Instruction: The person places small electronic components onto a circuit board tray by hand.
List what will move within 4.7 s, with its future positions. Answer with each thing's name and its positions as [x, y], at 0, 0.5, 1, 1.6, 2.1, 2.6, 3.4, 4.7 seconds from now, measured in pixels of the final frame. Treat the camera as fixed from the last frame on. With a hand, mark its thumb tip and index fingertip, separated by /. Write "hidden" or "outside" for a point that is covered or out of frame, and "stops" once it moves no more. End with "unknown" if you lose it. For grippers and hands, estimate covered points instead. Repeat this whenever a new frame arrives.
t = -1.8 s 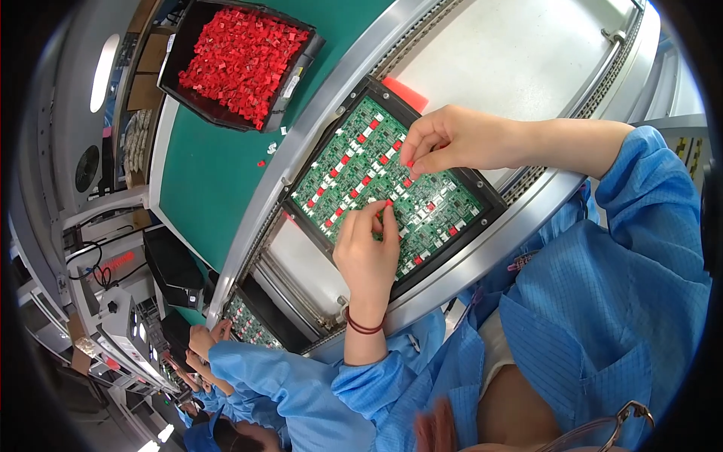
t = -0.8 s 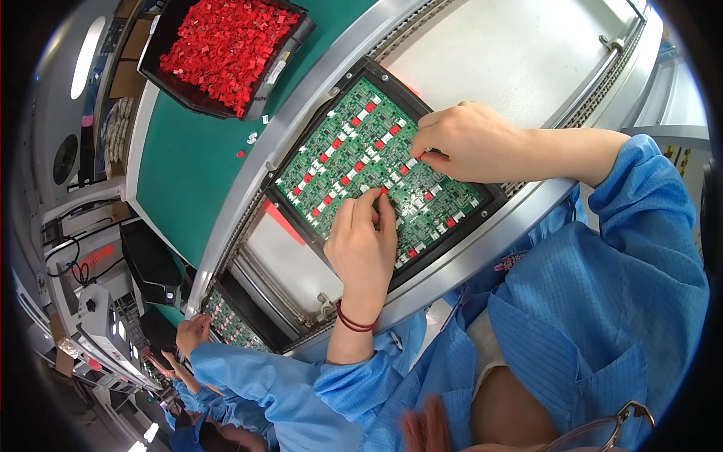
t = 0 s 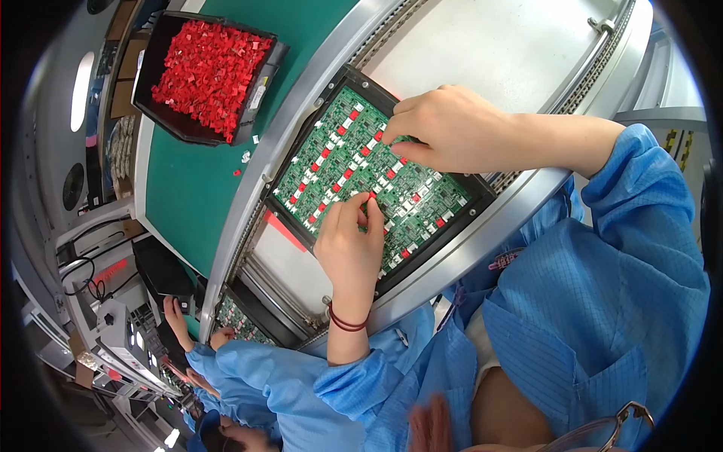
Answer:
small red connector: [372, 194] [373, 195] [370, 191] [365, 192] [360, 191] [360, 193] [297, 185] [351, 203]
left hand: [369, 203]/[367, 201] [368, 204]/[365, 201] [367, 201]/[364, 200] [358, 199]/[355, 198] [354, 197]/[352, 194] [358, 198]/[353, 194] [295, 195]/[295, 184] [350, 223]/[359, 205]
right hand: [403, 150]/[395, 141] [400, 162]/[402, 157] [394, 167]/[402, 161] [389, 171]/[405, 165] [398, 176]/[404, 167] [394, 179]/[400, 170] [374, 182]/[368, 173] [384, 210]/[371, 204]

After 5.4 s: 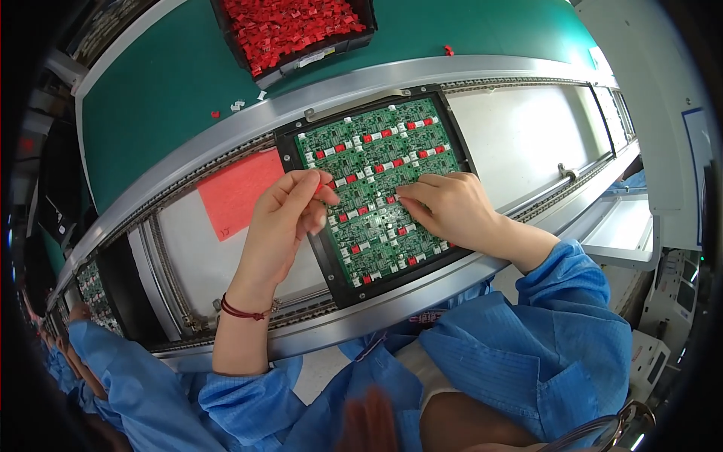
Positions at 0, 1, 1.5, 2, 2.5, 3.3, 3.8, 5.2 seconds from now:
small red connector: [330, 184] [356, 160] [313, 141] [347, 226] [363, 246] [368, 248] [352, 252] hidden
small red connector: hidden hidden hidden hidden hidden hidden [448, 178] [448, 266]
left hand: [309, 176]/[327, 179] [346, 160]/[356, 148] [301, 146]/[302, 133] [343, 237]/[346, 222] [361, 254]/[363, 238] [361, 254]/[360, 244] [329, 238]/[338, 236] [426, 282]/[432, 274]
right hand: [410, 203]/[406, 195] [443, 145]/[434, 134] [469, 128]/[452, 116] [461, 135]/[446, 134] [462, 125]/[461, 135] [453, 140]/[450, 143] [458, 182]/[442, 174] [454, 277]/[439, 255]

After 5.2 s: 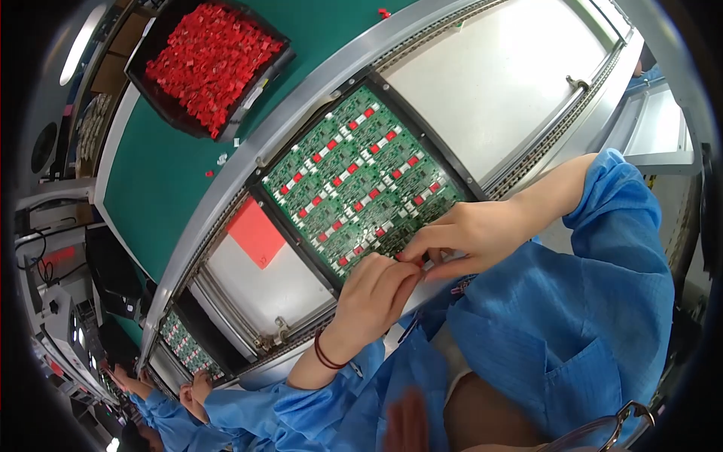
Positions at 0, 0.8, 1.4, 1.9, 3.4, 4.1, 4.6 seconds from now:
small red connector: [424, 264] [390, 225] [400, 216] hidden hidden hidden hidden
small red connector: hidden hidden [354, 249] [333, 245] hidden hidden hidden
left hand: [415, 276]/[413, 272] [374, 276]/[370, 259] [343, 255]/[345, 241] [334, 253]/[335, 233] [264, 221]/[264, 205] [245, 134]/[255, 126] [228, 112]/[235, 102]
right hand: [433, 273]/[410, 256] [417, 232]/[401, 228] [408, 219]/[384, 208] [402, 219]/[378, 208] [431, 151]/[397, 127] [260, 2]/[239, 0] [250, 6]/[241, 4]

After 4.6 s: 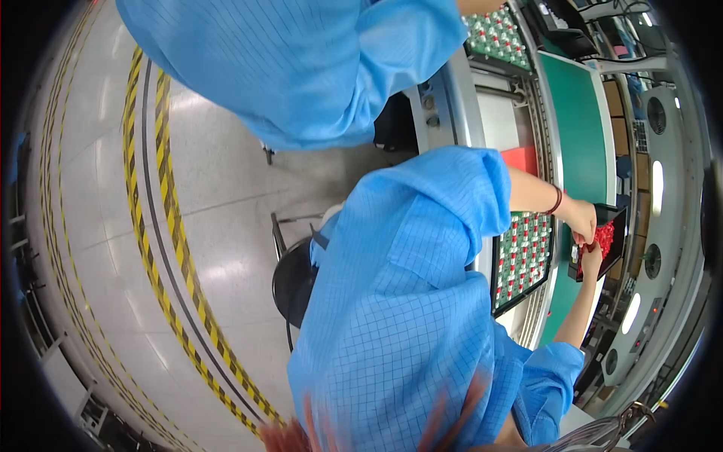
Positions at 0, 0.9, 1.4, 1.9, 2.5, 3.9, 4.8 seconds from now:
left hand: [586, 243]/[584, 244] [555, 220]/[556, 219] [594, 188]/[598, 188] [545, 218]/[567, 220] [534, 217]/[558, 223] [577, 178]/[578, 183] [584, 191]/[587, 194]
right hand: [584, 244]/[588, 241] [577, 265]/[579, 263] [571, 327]/[573, 322] [543, 336]/[549, 329] [533, 325]/[547, 309] [600, 281]/[607, 276] [610, 202]/[612, 201]

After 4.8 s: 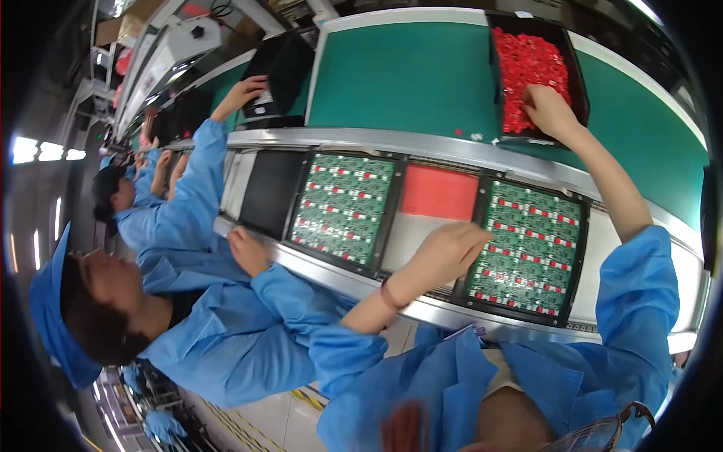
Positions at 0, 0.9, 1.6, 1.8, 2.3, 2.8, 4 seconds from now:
left hand: [483, 245]/[489, 237] [482, 221]/[484, 214] [477, 228]/[481, 221] [476, 226]/[479, 217] [470, 226]/[475, 217] [457, 222]/[465, 215] [455, 226]/[462, 218]
right hand: [528, 108]/[528, 101] [540, 173]/[536, 169] [556, 258]/[558, 251] [554, 263]/[559, 256] [542, 272]/[543, 266] [531, 291]/[531, 286] [526, 314]/[523, 303]

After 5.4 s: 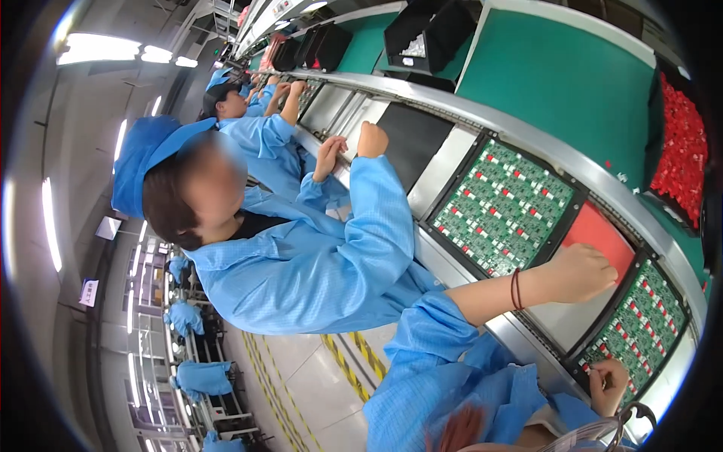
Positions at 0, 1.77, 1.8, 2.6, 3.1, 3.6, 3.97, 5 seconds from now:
left hand: [607, 284]/[602, 277] [589, 295]/[590, 286] [589, 294]/[589, 286] [585, 291]/[584, 284] [581, 291]/[581, 283] [579, 288]/[580, 280] [576, 283]/[575, 276] [636, 100]/[641, 86]
right hand: [595, 373]/[598, 370] [589, 375]/[590, 371] [588, 375]/[590, 371] [584, 376]/[586, 371] [580, 376]/[583, 370] [577, 375]/[581, 368] [576, 372]/[579, 365] [573, 370]/[572, 359]

